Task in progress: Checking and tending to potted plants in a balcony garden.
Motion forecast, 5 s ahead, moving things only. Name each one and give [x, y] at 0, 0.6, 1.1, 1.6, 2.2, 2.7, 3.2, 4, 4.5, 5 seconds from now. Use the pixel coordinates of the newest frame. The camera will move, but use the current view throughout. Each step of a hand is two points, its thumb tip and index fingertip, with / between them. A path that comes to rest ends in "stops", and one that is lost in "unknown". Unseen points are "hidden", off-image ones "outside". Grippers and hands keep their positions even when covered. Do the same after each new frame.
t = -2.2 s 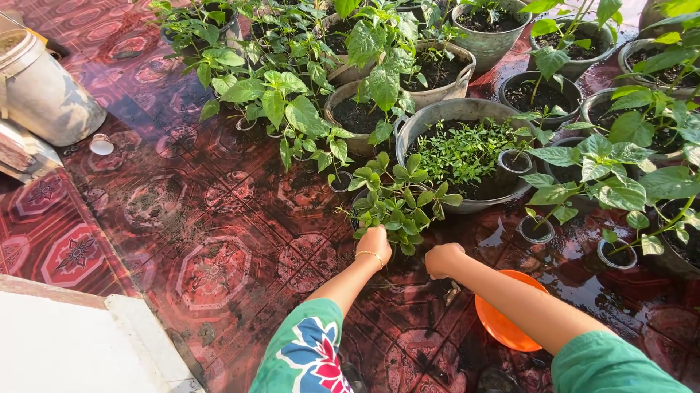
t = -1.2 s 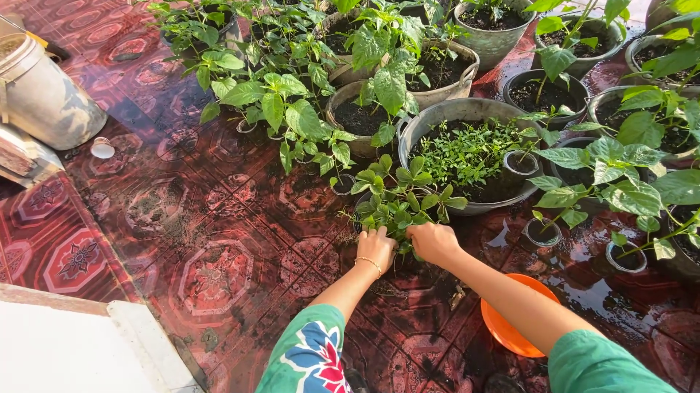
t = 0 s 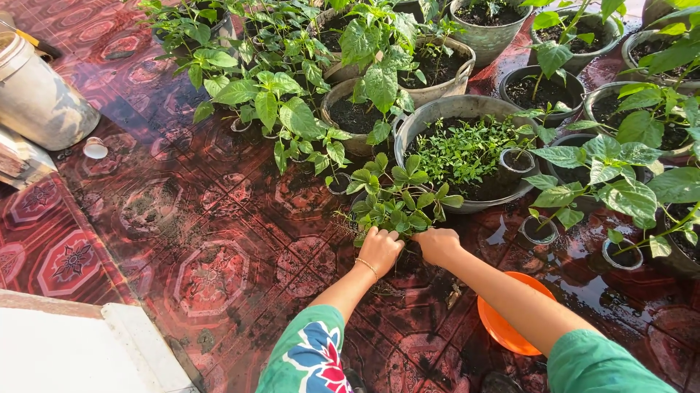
left hand: [394, 246]/[395, 249] [397, 243]/[399, 242] [397, 242]/[397, 243] [391, 237]/[394, 238] [413, 303]/[410, 299] [393, 256]/[395, 245] [394, 250]/[395, 250] [390, 246]/[391, 246] stops
right hand: [429, 248]/[411, 239] [407, 246]/[414, 249] [406, 245]/[415, 250] [408, 240]/[415, 245] [409, 242]/[411, 242] [416, 244]/[413, 242] [412, 244]/[410, 239] [411, 250]/[406, 246] [415, 256]/[406, 248] [422, 273]/[405, 246]

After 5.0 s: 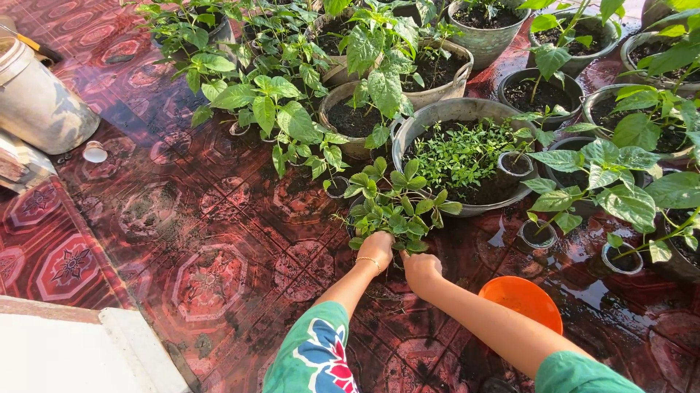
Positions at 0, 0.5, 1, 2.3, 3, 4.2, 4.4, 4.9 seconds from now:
left hand: [387, 245]/[390, 243] [378, 249]/[379, 249] [384, 294]/[394, 290] [389, 295]/[384, 292] [394, 310]/[402, 293] [388, 297]/[396, 286] [385, 287]/[387, 282] [398, 242]/[388, 220]
right hand: [420, 273]/[403, 247] [414, 263]/[402, 251] [403, 267]/[399, 252] [431, 269]/[422, 264] [438, 269]/[421, 269] [410, 261]/[412, 265] [408, 243]/[408, 244] [402, 231]/[405, 230]

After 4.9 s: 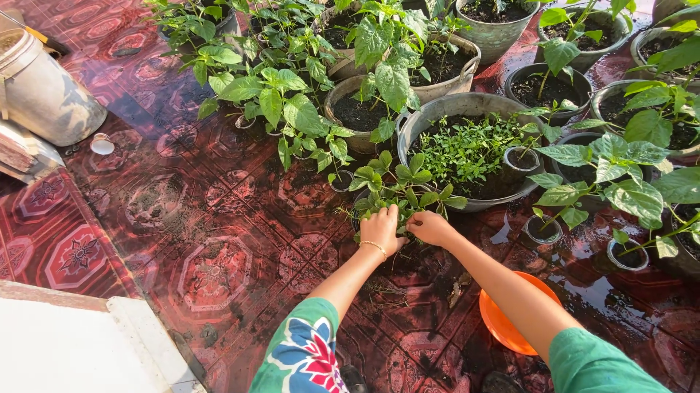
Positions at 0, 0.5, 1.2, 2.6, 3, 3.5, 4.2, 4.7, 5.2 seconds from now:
left hand: [402, 239]/[392, 216] [391, 225]/[385, 219] [392, 225]/[386, 218] [392, 226]/[385, 219] [391, 224]/[385, 219] [388, 224]/[386, 219] [390, 225]/[386, 219] [387, 242]/[391, 217] [383, 225]/[388, 220]
right hand: [406, 227]/[409, 226] [424, 238]/[414, 232] [421, 233]/[419, 232] [425, 246]/[422, 250] [412, 246]/[410, 241] [401, 239]/[409, 235] [414, 243]/[402, 242] [409, 242]/[400, 237] [404, 251]/[403, 247]

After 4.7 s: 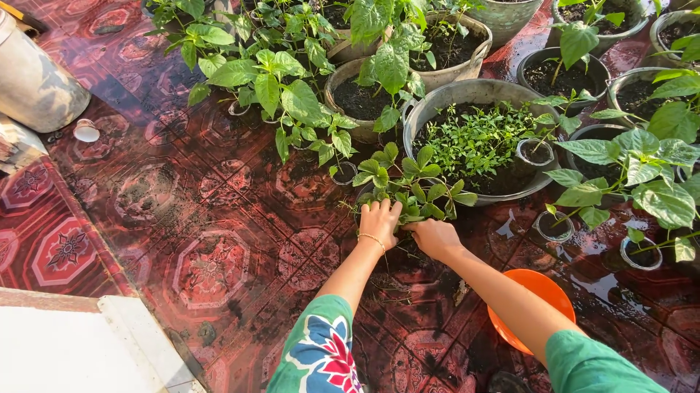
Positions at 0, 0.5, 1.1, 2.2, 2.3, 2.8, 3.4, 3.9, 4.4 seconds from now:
left hand: [391, 234]/[396, 209] [386, 217]/[391, 211] [386, 216]/[390, 214] [384, 217]/[388, 216] [384, 217]/[388, 216] [385, 216]/[389, 215] [383, 236]/[383, 218] [396, 234]/[388, 217] [395, 231]/[387, 216]
right hand: [414, 234]/[404, 229] [408, 243]/[406, 239] [420, 235]/[423, 233] [416, 240]/[419, 241] [415, 238]/[416, 239] [413, 238]/[415, 235] [411, 233]/[414, 223] stops

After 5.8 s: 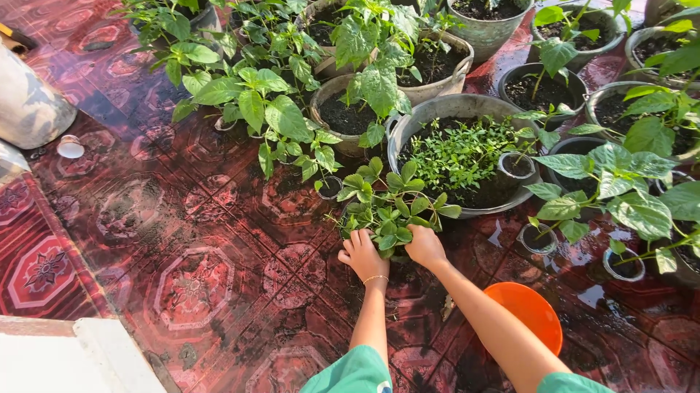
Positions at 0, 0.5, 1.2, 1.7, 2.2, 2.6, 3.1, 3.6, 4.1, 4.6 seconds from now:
left hand: [383, 246]/[371, 235] [389, 249]/[372, 239] [398, 238]/[374, 231] [397, 238]/[373, 233] stops
right hand: [405, 246]/[405, 235] [445, 297]/[448, 294] [433, 270]/[430, 267] [408, 245]/[413, 245] [403, 251]/[407, 249] [400, 246]/[403, 247] [395, 245]/[400, 248] [399, 251]/[400, 250] [396, 249]/[397, 246] [402, 252]/[401, 244]

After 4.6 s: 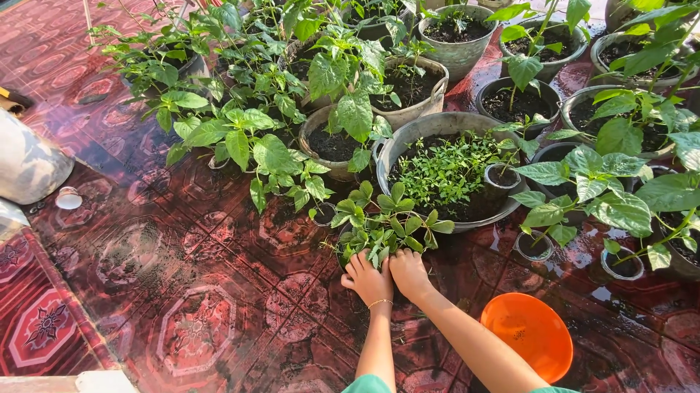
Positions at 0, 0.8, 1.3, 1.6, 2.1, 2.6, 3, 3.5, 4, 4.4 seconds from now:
right hand: [400, 269]/[398, 262] [402, 270]/[400, 267] [402, 267]/[400, 261] [401, 270]/[398, 265] [402, 264]/[398, 264] [402, 264]/[399, 263] [400, 266]/[399, 264] [415, 271]/[412, 274] [432, 297]/[425, 294] [413, 262]/[413, 258]

